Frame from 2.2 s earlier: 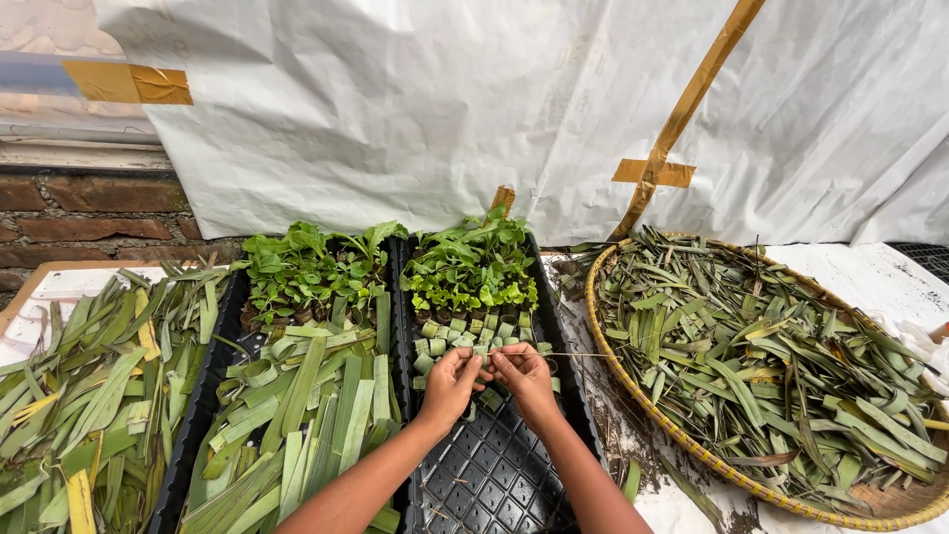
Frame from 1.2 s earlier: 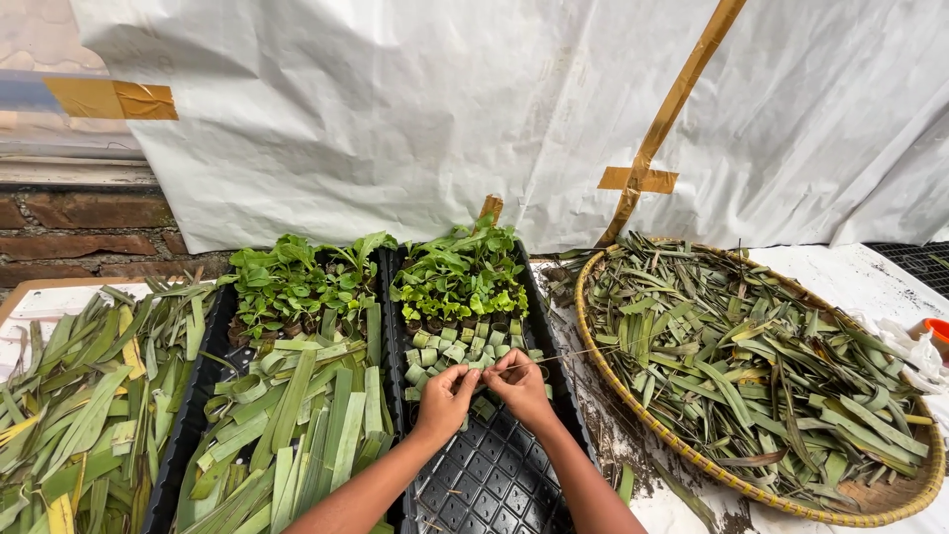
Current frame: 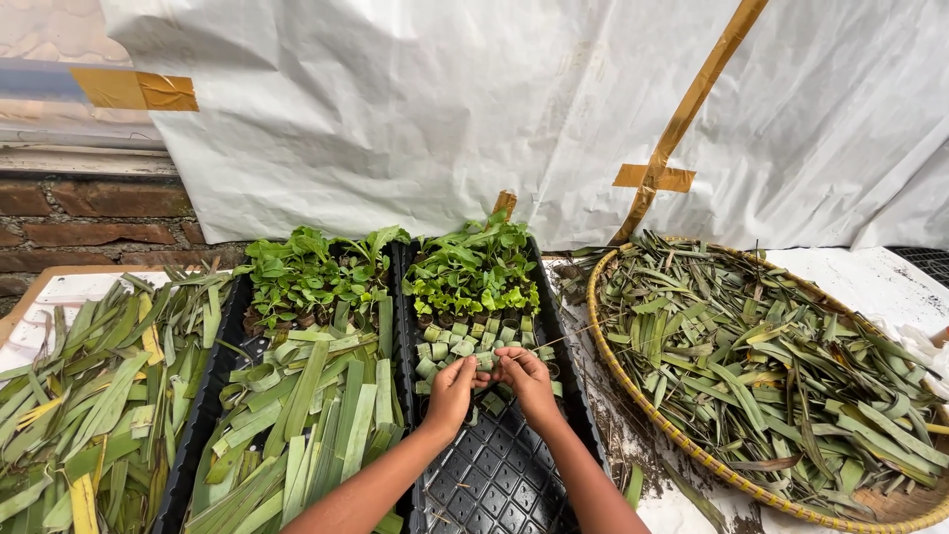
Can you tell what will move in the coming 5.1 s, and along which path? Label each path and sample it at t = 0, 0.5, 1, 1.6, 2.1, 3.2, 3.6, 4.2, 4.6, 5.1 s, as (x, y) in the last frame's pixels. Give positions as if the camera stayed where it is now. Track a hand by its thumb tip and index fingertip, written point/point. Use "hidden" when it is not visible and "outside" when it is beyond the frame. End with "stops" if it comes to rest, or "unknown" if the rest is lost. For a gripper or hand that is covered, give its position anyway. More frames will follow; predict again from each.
thin wooden stick: (531, 350) (525, 350) (542, 346) (544, 349) (580, 369) (549, 329) (535, 332) (522, 335) (502, 358) (482, 369)
green leaf strip: hidden hidden hidden hidden (314, 400) (385, 363) (441, 356) (468, 392) (473, 377) (475, 372)
left hand: (475, 357)/(486, 357) (467, 359)/(466, 356) (481, 367)/(481, 368) (482, 391)/(490, 383) (332, 407)/(305, 410) (381, 371)/(384, 361) (446, 380)/(465, 380) (466, 397)/(458, 372) (475, 372)/(473, 355) (468, 372)/(473, 357)
right hand: (503, 356)/(496, 352) (506, 353)/(501, 353) (496, 360)/(493, 371) (513, 355)/(508, 347) (534, 378)/(533, 363) (521, 379)/(519, 386) (483, 392)/(517, 391) (473, 363)/(511, 363) (476, 362)/(513, 373) (492, 372)/(506, 386)

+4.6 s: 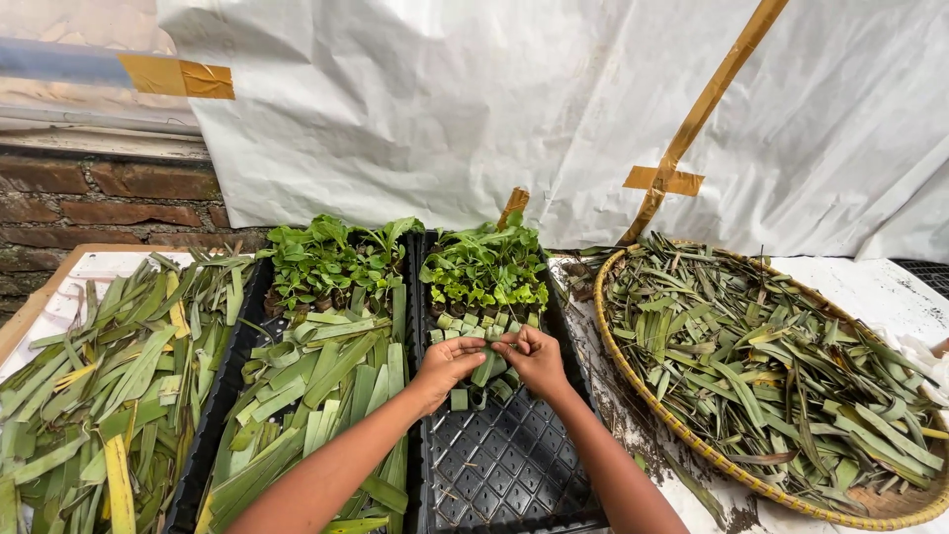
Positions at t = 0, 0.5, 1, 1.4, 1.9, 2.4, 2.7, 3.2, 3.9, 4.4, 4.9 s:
thin wooden stick: (515, 343) (494, 353) (509, 347) (505, 355) (515, 364) (502, 360) (508, 358) (556, 332) (555, 317) (556, 340) (546, 363)
green leaf strip: (486, 360) (487, 357) (499, 352) (498, 350) (493, 353) (488, 352) (489, 352) (500, 364) (509, 360) (499, 356) (504, 348)
left hand: (488, 356)/(486, 341) (480, 357)/(485, 344) (498, 366)/(493, 339) (500, 355)/(495, 341) (499, 357)/(497, 341) (496, 359)/(494, 350) (492, 360)/(489, 360) (500, 374)/(495, 379) (511, 375)/(505, 366) (500, 358)/(489, 364) (505, 346)/(500, 356)
right hand: (490, 346)/(525, 357) (504, 357)/(517, 370) (505, 346)/(531, 359) (494, 358)/(528, 373) (495, 355)/(526, 375) (497, 368)/(528, 378) (504, 362)/(536, 370) (508, 360)/(538, 367) (512, 357)/(542, 362) (536, 334)/(529, 360) (527, 346)/(519, 328)

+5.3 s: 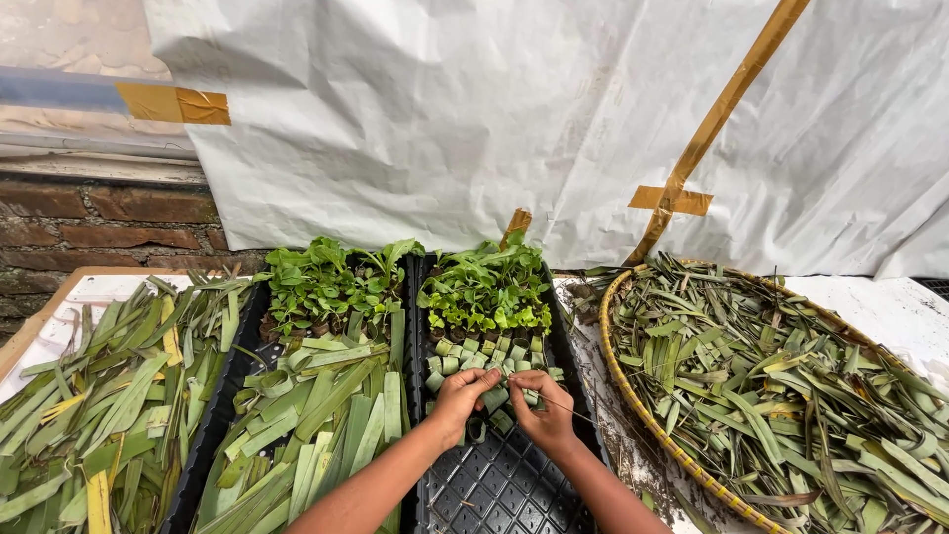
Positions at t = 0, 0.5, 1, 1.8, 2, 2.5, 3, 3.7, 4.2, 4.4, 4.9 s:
thin wooden stick: (555, 403) (560, 414) (525, 388) (514, 386) (517, 384) (523, 391) (534, 382) (539, 365) (523, 355) stops
green leaf strip: (498, 386) (499, 389) (501, 385) (498, 353) (498, 355) (494, 356) (513, 396) (517, 403) (513, 401) stops
left hand: (498, 377)/(500, 381) (502, 377)/(503, 381) (502, 382)/(503, 371) (504, 388)/(510, 382) (499, 384)/(505, 371) (495, 376)/(476, 347) (495, 381)/(509, 375) (500, 393)/(515, 389) (501, 394)/(508, 385) stops
right hand: (510, 386)/(515, 384) (511, 387)/(518, 386) (509, 387)/(501, 380) (515, 387)/(515, 369) (509, 388)/(506, 377) (509, 392)/(504, 388) (519, 386)/(522, 400) (513, 387)/(537, 402) (512, 396)/(515, 406) (508, 387)/(512, 401) (506, 385)/(520, 400)

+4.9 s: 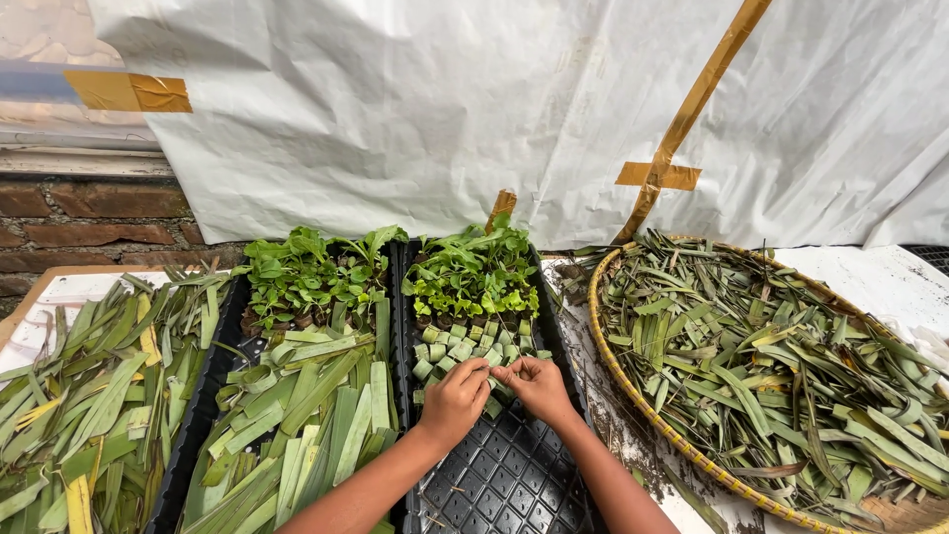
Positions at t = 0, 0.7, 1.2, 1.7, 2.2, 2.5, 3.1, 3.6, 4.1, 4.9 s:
green leaf strip: (497, 381) (491, 375) (493, 374) (491, 375) (497, 366) (490, 375) (494, 362) stops
left hand: (486, 378)/(489, 369) (480, 377)/(483, 362) (477, 375)/(488, 366) (483, 380)/(489, 368) (490, 374)/(490, 358) (495, 374)/(505, 382) (492, 375)/(505, 374) (488, 372)/(500, 375) (486, 374)/(496, 375) (481, 365)/(488, 368)
right hand: (494, 371)/(507, 385) (485, 390)/(500, 395) (506, 361)/(498, 369) (487, 387)/(490, 394) (495, 374)/(500, 380) (482, 394)/(483, 398) (496, 369)/(494, 374) (492, 374)/(500, 375) (492, 376)/(494, 375) (484, 377)/(491, 375)

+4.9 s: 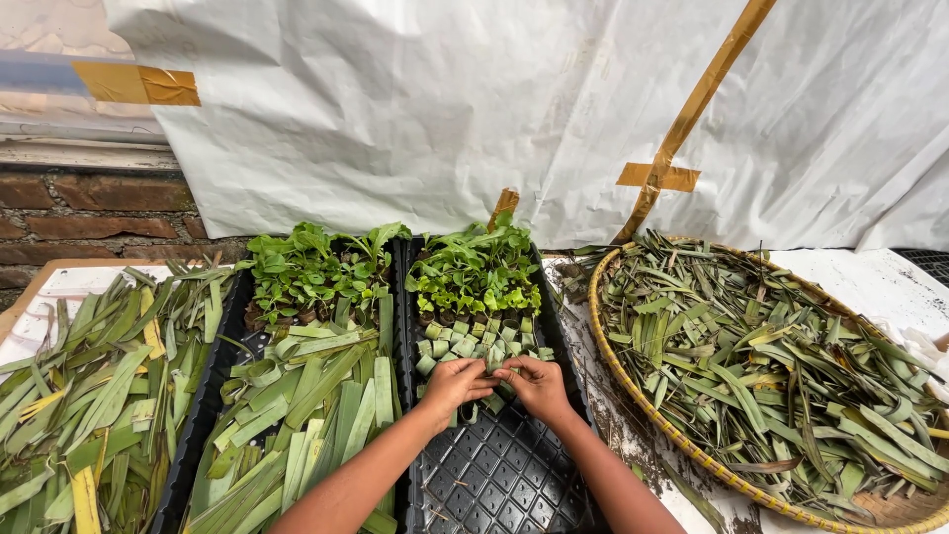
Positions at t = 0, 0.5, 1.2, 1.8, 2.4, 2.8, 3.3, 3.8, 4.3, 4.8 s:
left hand: (485, 361)/(492, 364) (486, 359)/(490, 364) (487, 366)/(493, 378) (499, 376)/(497, 374) (499, 375)/(496, 370) (499, 372)/(496, 358) (498, 364)/(505, 360) (486, 367)/(497, 372) (504, 371)/(506, 371) (504, 383)/(499, 379)
right hand: (489, 372)/(496, 370) (489, 375)/(498, 375) (497, 365)/(502, 365) (504, 357)/(506, 368) (501, 359)/(507, 373) (509, 358)/(524, 370) (508, 361)/(519, 370) (502, 369)/(506, 372) (503, 361)/(505, 370) (506, 358)/(508, 367)

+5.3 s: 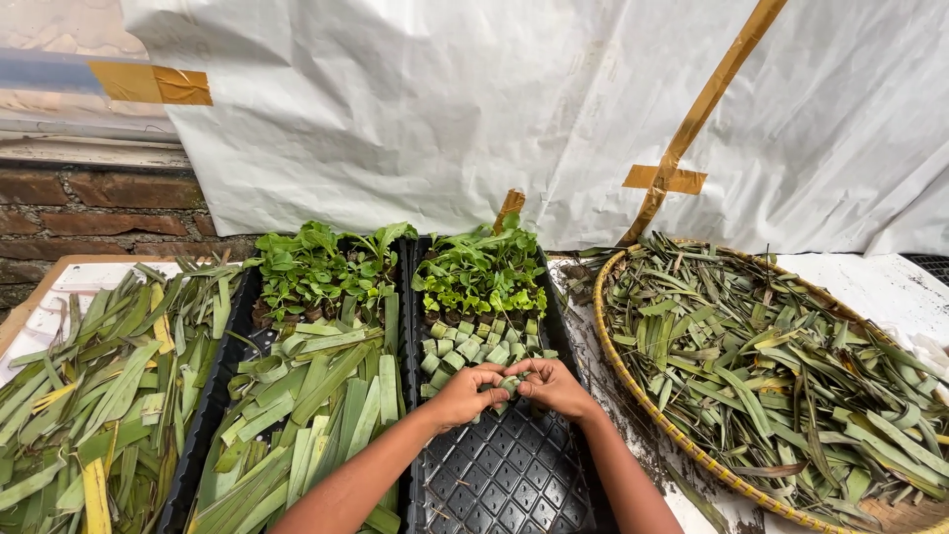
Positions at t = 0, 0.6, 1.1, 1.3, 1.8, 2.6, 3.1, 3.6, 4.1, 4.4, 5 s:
thin wooden stick: (531, 359) (524, 343) (523, 342) (533, 342) (567, 350) (551, 384) (562, 397) (547, 409) (552, 403) (549, 395) (546, 393)
green leaf strip: (510, 384) (498, 368) (500, 367) (503, 367) (498, 359) (496, 362) stops
left hand: (508, 391)/(508, 393) (501, 369)/(498, 368) (500, 362)/(501, 365) (501, 364)/(501, 364) (484, 352)/(482, 351) (492, 360)/(491, 359) (493, 361)/(495, 364) (491, 361)/(496, 363) (490, 364)/(495, 365) (487, 362)/(487, 358) (487, 362)/(483, 352)
right hand: (512, 386)/(505, 374) (508, 373)/(511, 368) (502, 372)/(502, 374) (516, 357)/(507, 370) (519, 355)/(515, 347) (503, 360)/(512, 365) stops

